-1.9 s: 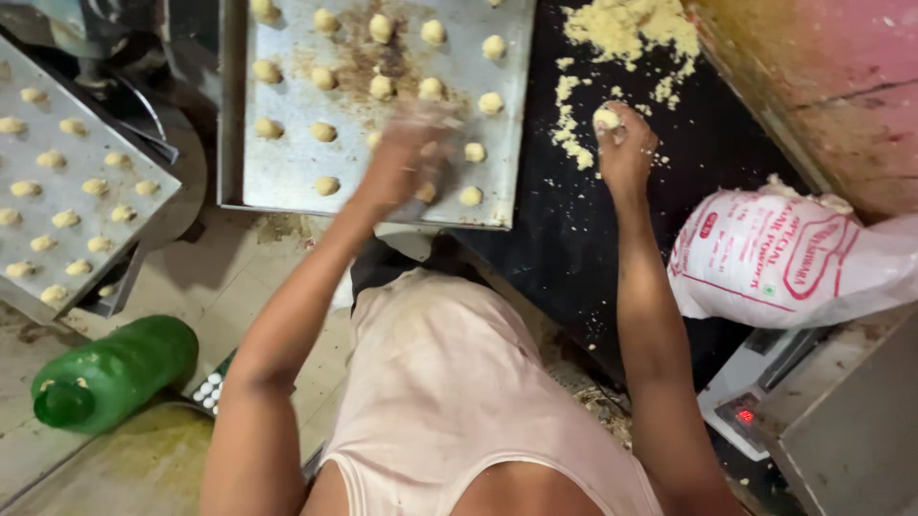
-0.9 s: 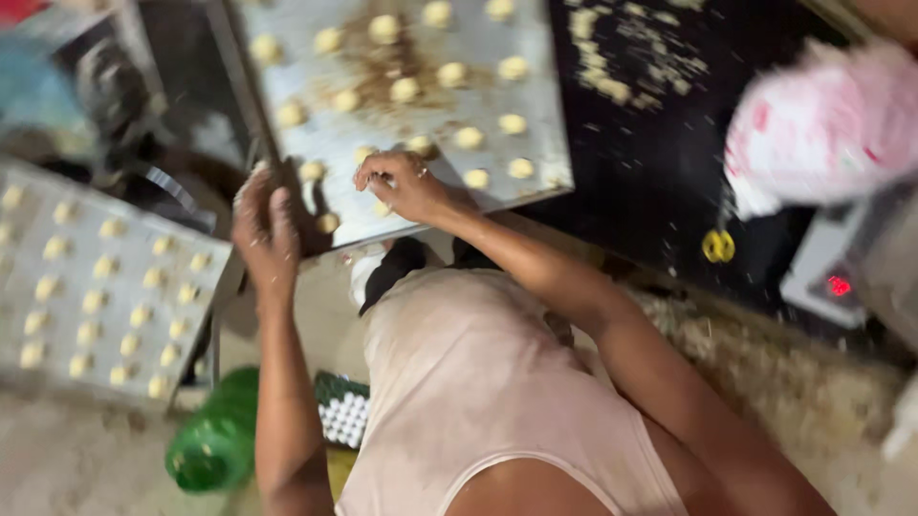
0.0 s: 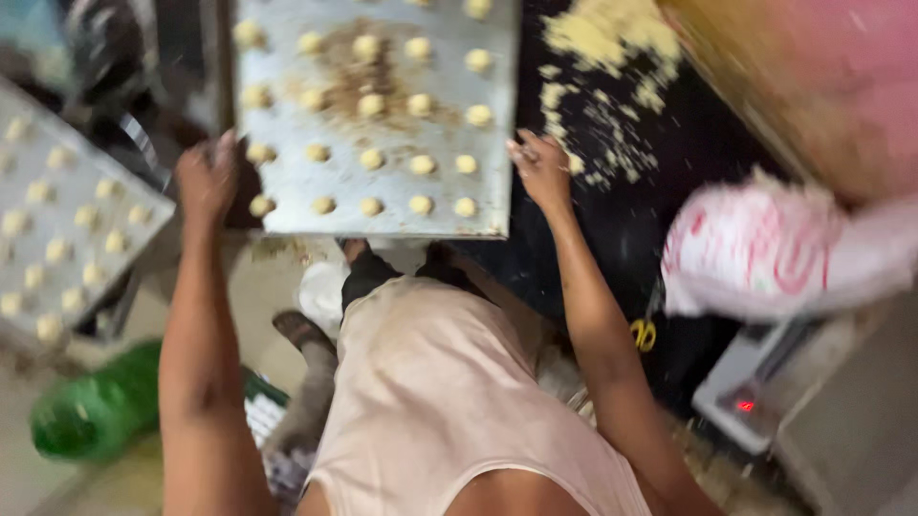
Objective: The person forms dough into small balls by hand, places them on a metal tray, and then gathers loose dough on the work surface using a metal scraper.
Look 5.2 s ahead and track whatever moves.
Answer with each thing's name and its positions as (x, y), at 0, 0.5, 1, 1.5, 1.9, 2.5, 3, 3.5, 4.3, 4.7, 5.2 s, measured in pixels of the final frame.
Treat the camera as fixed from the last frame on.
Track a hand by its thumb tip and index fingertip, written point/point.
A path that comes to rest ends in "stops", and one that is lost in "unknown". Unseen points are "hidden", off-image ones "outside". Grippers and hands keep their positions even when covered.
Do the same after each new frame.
metal baking tray with brown stain and dough balls: (373, 103) (331, 132) (105, 186) outside outside outside outside stops
left hand: (231, 136)/(224, 162) (207, 218)/(212, 236) (71, 321)/(93, 326) outside outside outside (222, 91)/(156, 51) (556, 110)/(584, 61) (664, 173)/(661, 143) (645, 143)/(648, 97) (597, 128)/(609, 99)
right hand: (515, 151)/(525, 138) (471, 133)/(466, 108) (181, 94)/(168, 72) outside outside (5, 138)/(10, 129) (345, 64)/(342, 49) (646, 162)/(646, 147) (727, 285)/(719, 264) (725, 281)/(721, 255) (659, 213)/(651, 188)

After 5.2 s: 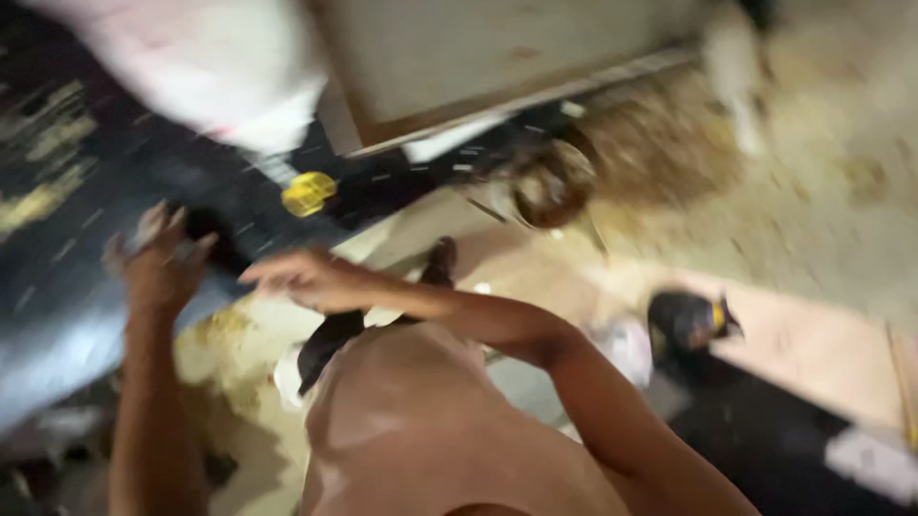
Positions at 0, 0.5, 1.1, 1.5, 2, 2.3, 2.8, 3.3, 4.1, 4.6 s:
flat rectangular metal scraper: (35, 143) (35, 143) (35, 143) outside outside (188, 308) (233, 284) (239, 284) (183, 268) (140, 264)
left hand: (209, 240)/(179, 217) (109, 327)/(48, 310) outside outside outside outside (18, 301)/(41, 291) outside/(7, 304) outside outside
right hand: (264, 290)/(244, 272) (183, 268)/(164, 193) (101, 271)/(72, 230) (162, 255)/(151, 216) outside outside (108, 470)/outside (189, 447)/outside (45, 341)/(30, 336) (24, 206)/outside

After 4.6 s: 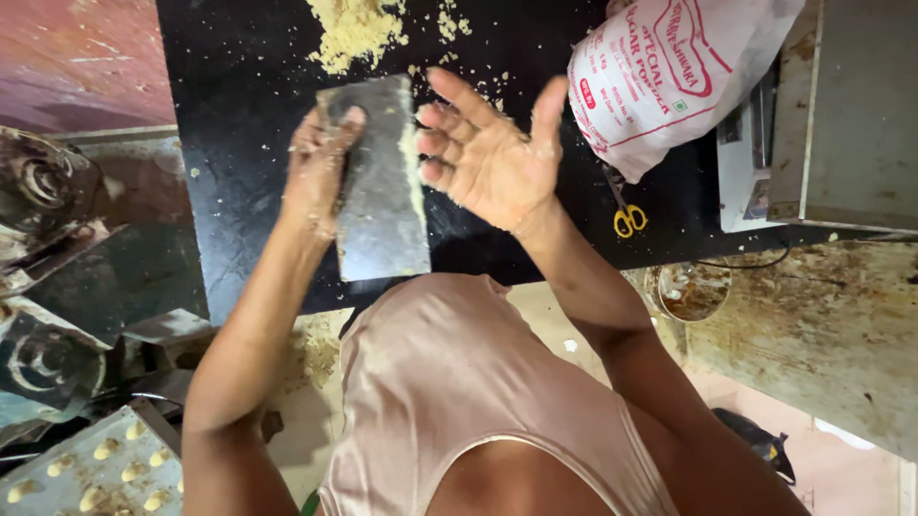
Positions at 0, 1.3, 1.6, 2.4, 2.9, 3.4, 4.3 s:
flat rectangular metal scraper: (377, 179) (359, 153) (409, 155) (384, 116) (387, 114) (442, 195) (420, 168)
left hand: (359, 114)/(364, 99) (330, 95)/(335, 83) (375, 107)/(376, 96) (345, 73)/(347, 62) (348, 68)/(347, 57) (430, 131)/(445, 118) (421, 128)/(414, 106)
right hand: (553, 97)/(435, 98) (462, 201)/(419, 151) (416, 150)/(404, 97) (430, 203)/(429, 161) (429, 213)/(427, 190) (614, 64)/(523, 20) (536, 64)/(452, 37)

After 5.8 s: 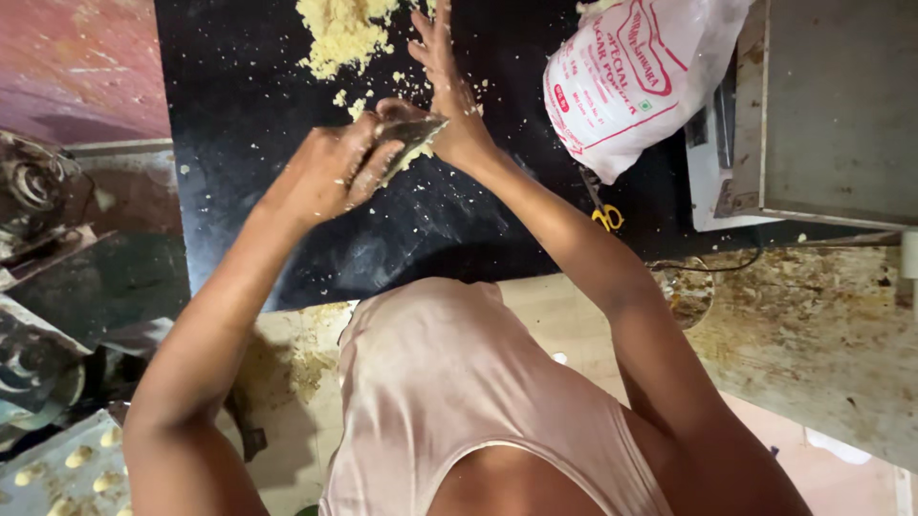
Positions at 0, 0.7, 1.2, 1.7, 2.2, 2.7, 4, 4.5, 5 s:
flat rectangular metal scraper: (406, 140) (415, 166) (351, 151) (428, 180) (368, 181) (392, 133) (363, 91) (404, 168) (366, 149)
left hand: (393, 147)/(370, 138) (413, 175)/(398, 165) (344, 131)/(331, 116) (414, 191)/(406, 171) (368, 160)/(369, 139) (335, 101)/(327, 96) (303, 81)/(291, 76) (379, 127)/(393, 115) (336, 120)/(359, 106)
right hand: (381, 109)/(444, 2) (426, 85)/(388, 76) (411, 202)/(393, 96) (450, 254)/(394, 192) (428, 143)/(423, 49) (389, 97)/(405, 32) (406, 190)/(418, 133) (517, 77)/(425, 75) (549, 80)/(455, 55)

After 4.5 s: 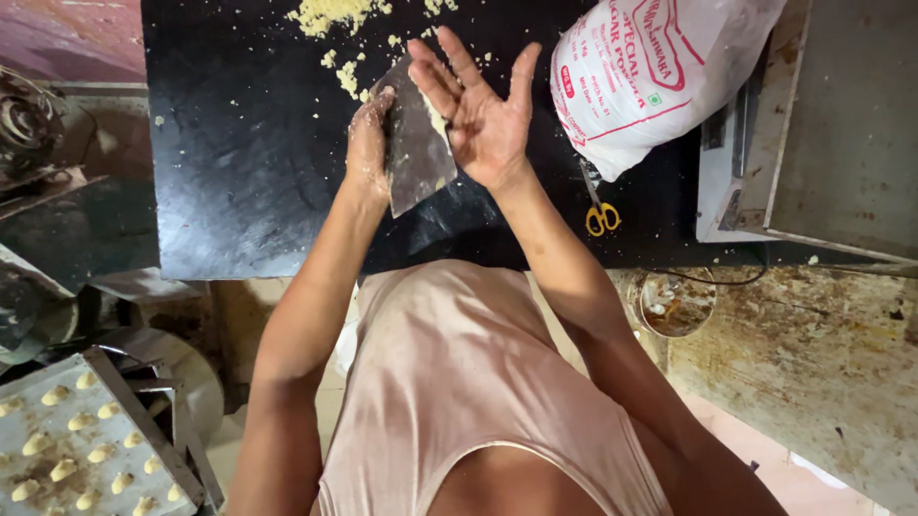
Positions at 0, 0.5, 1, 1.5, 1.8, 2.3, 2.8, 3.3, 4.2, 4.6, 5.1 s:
flat rectangular metal scraper: (413, 136) (376, 111) (404, 125) (403, 125) (387, 110) (393, 78) (424, 115) (392, 113) (371, 107) (324, 89) (287, 147)
left hand: (391, 89)/(407, 78) (347, 77)/(372, 64) (371, 92)/(391, 78) (369, 98)/(382, 89) (347, 70)/(358, 58) (346, 47)/(356, 44) (385, 81)/(398, 71) (374, 72)/(388, 60) (349, 59)/(309, 23) (282, 51)/(227, 29) (241, 143)/(200, 155)
right hand: (543, 49)/(446, 36) (578, 56)/(480, 17) (592, 94)/(486, 28) (548, 159)/(491, 47) (444, 211)/(428, 159) (431, 191)/(411, 113) (441, 101)/(414, 62) (542, 124)/(440, 93) (427, 78)/(426, 56) (388, 125)/(385, 115) (372, 167)/(372, 117)

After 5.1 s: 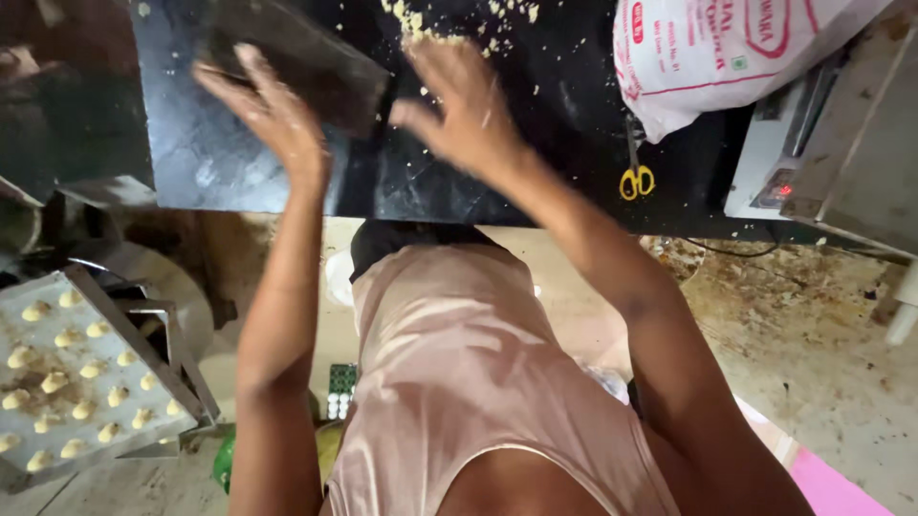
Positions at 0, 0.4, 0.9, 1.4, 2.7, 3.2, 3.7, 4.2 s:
flat rectangular metal scraper: (301, 69) (412, 113) (425, 160) (411, 75) outside outside outside outside
pile of crumbly yellow dough: (438, 22) (438, 22) (438, 22) (438, 22) (438, 22) (438, 22) outside outside
left hand: (249, 59)/(196, 67) (371, 136)/(348, 123) (220, 161)/(152, 148) (208, 168)/(146, 154) (177, 174)/(122, 168) (183, 175)/(129, 170) stops
right hand: (407, 109)/(414, 49) (460, 142)/(443, 116) (451, 163)/(447, 135) (441, 102)/(440, 93) outside outside outside (409, 9)/(417, 2)

